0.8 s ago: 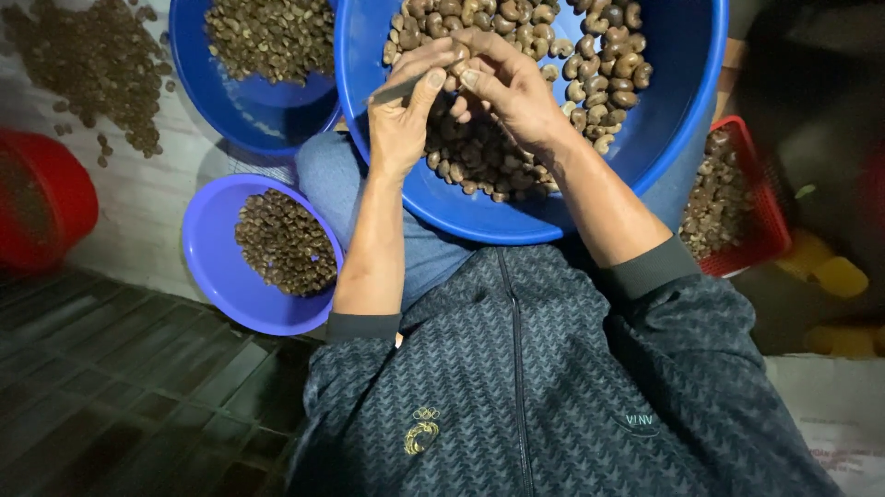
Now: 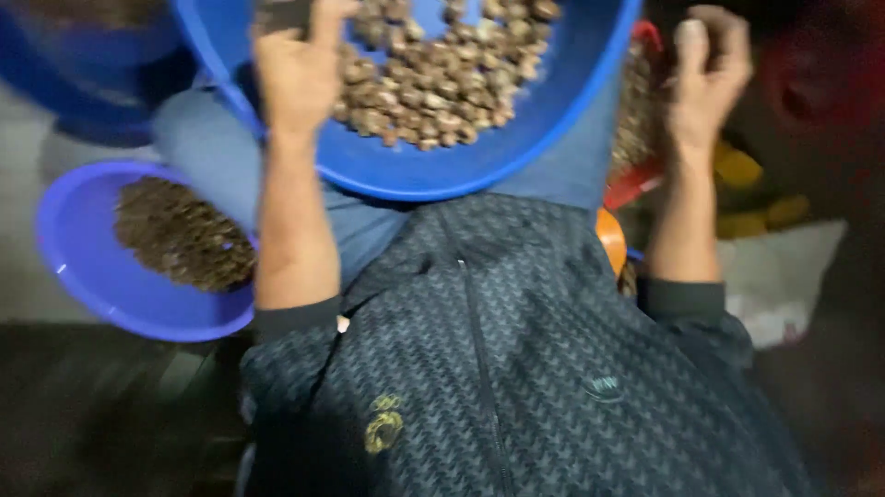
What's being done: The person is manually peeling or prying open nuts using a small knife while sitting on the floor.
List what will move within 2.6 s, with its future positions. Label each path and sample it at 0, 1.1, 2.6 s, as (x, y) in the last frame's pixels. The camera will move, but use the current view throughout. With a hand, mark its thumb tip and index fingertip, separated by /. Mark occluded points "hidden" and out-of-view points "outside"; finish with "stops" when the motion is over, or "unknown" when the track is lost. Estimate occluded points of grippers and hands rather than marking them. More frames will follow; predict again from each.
small dark knife: (285, 14) (248, 10) (256, 34)
left hand: (336, 3)/(346, 20) outside (314, 15)/outside
right hand: (687, 35)/(689, 19) (390, 14)/(381, 3) outside

